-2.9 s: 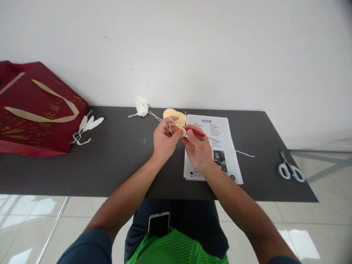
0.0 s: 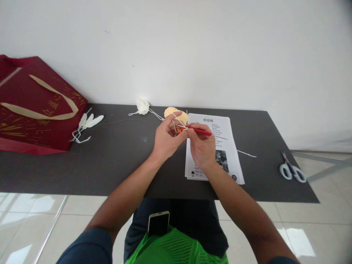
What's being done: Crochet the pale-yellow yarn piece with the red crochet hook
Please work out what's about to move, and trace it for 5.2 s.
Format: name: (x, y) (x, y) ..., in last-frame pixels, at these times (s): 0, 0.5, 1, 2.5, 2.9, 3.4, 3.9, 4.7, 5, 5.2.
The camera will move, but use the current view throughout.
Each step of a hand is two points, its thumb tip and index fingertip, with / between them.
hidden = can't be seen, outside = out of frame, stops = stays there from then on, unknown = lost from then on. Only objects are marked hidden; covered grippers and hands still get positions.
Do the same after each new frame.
left hand: (191, 133)/(182, 114) (188, 130)/(181, 115) (189, 133)/(187, 117) (186, 132)/(180, 124) (184, 132)/(180, 130) (185, 131)/(179, 130) (184, 133)/(179, 134) (182, 136)/(181, 132) (176, 140)/(185, 130) (182, 141)/(185, 114)

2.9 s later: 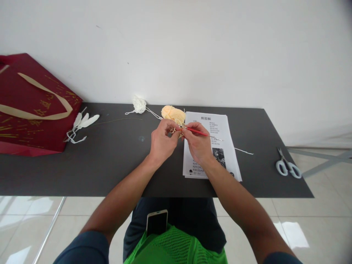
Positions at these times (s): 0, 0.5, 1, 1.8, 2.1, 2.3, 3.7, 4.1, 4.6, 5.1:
left hand: (181, 131)/(177, 129) (182, 130)/(176, 129) (182, 132)/(176, 133) (179, 134)/(178, 131) (173, 139)/(183, 128) (179, 140)/(181, 113) (178, 129)/(175, 117) (179, 129)/(174, 117) (179, 134)/(178, 120) (182, 135)/(178, 119)

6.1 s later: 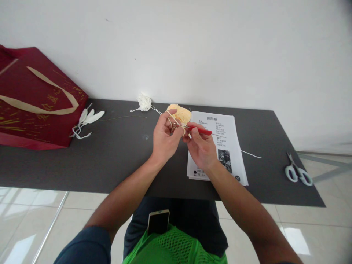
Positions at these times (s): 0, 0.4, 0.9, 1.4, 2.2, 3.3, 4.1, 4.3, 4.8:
red crochet hook: (202, 131) (202, 131) (204, 130) (210, 130) (209, 133) (199, 142) (201, 140) (196, 145) (207, 128)
left hand: (184, 128)/(177, 112) (186, 129)/(177, 111) (184, 129)/(177, 112) (182, 128)/(173, 110) (179, 128)/(172, 111) (182, 123)/(169, 110) (183, 125)/(166, 106) (182, 124)/(171, 109) (184, 126)/(171, 107)
right hand: (194, 128)/(189, 125) (194, 128)/(189, 125) (193, 129)/(193, 127) (200, 128)/(200, 127) (194, 131)/(198, 130) (187, 136)/(184, 131) (188, 135)/(186, 129) (186, 138)/(184, 133) (194, 128)/(198, 125)

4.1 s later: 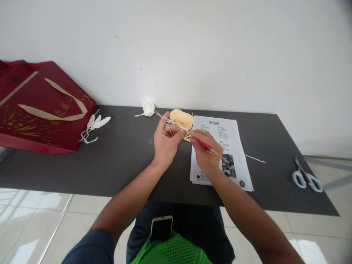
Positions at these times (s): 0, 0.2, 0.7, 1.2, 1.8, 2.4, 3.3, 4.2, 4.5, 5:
red crochet hook: (205, 144) (199, 150) (210, 133) (215, 134) (216, 130) (208, 130) (214, 129) (214, 131) (213, 130) (205, 132)
pale-yellow crochet piece: (186, 133) (185, 133) (188, 133) (185, 134) (185, 135) (186, 134) (186, 137) (184, 141) (184, 142) (187, 135)
left hand: (187, 130)/(170, 112) (186, 129)/(175, 115) (188, 131)/(174, 113) (186, 133)/(172, 110) (186, 135)/(179, 113) (187, 133)/(181, 117) (189, 138)/(183, 118) (182, 145)/(192, 129) (182, 145)/(192, 131) (191, 136)/(187, 125)
right hand: (191, 140)/(189, 134) (189, 143)/(187, 138) (197, 133)/(201, 130) (201, 133)/(206, 132) (204, 132)/(209, 131) (200, 130)/(201, 129) (202, 132)/(206, 130) (204, 135)/(207, 133) (203, 136)/(206, 133) (197, 131)/(199, 130)

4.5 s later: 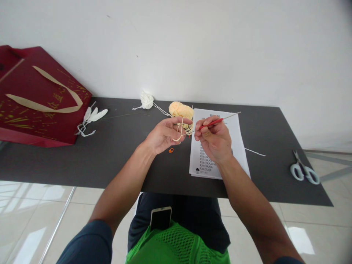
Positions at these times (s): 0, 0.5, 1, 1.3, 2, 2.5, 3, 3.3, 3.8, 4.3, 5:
red crochet hook: (214, 122) (205, 124) (204, 124) (205, 125) (201, 126) (192, 109) (193, 107) (192, 111) (200, 116) (201, 120) (204, 120)
pale-yellow crochet piece: (183, 134) (187, 127) (187, 127) (187, 127) (188, 126) (182, 124) (184, 121) (183, 122) (187, 123) (187, 123) (190, 125)
left hand: (181, 137)/(191, 124) (190, 128)/(187, 117) (191, 127)/(175, 104) (191, 128)/(177, 104) (191, 129)/(191, 122) (185, 119)/(182, 115) (188, 114)/(184, 109) (185, 118)/(182, 111) (188, 121)/(187, 112) (190, 122)/(183, 109) (191, 124)/(185, 110)
right hand: (203, 127)/(206, 125) (197, 123)/(199, 123) (196, 122)/(196, 123) (196, 124)/(198, 123) (191, 126)/(192, 124) (179, 134)/(179, 124) (179, 140)/(176, 143) (181, 142)/(178, 145) (191, 120)/(191, 118) (191, 119)/(193, 120) (193, 119)/(195, 119)

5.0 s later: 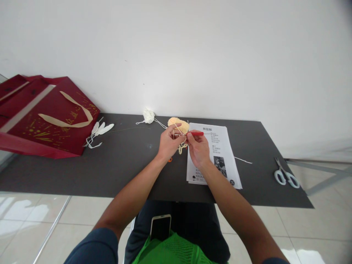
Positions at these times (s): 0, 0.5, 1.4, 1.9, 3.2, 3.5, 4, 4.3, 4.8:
red crochet hook: (196, 133) (197, 134) (196, 134) (197, 134) (199, 133) (198, 137) (197, 138) (190, 146) (201, 133)
left hand: (187, 136)/(182, 125) (187, 135)/(179, 122) (185, 135)/(176, 120) (187, 136)/(181, 123) (185, 135)/(178, 123) (185, 134)/(176, 122) (185, 134)/(177, 121) (182, 131)/(175, 121) (184, 135)/(177, 120)
right hand: (188, 133)/(190, 133) (189, 133)/(190, 133) (188, 134)/(190, 131) (188, 134)/(191, 133) (192, 132)/(193, 132) (191, 134)/(190, 133) (189, 136)/(189, 133) (183, 142)/(182, 137) (194, 132)/(193, 132)

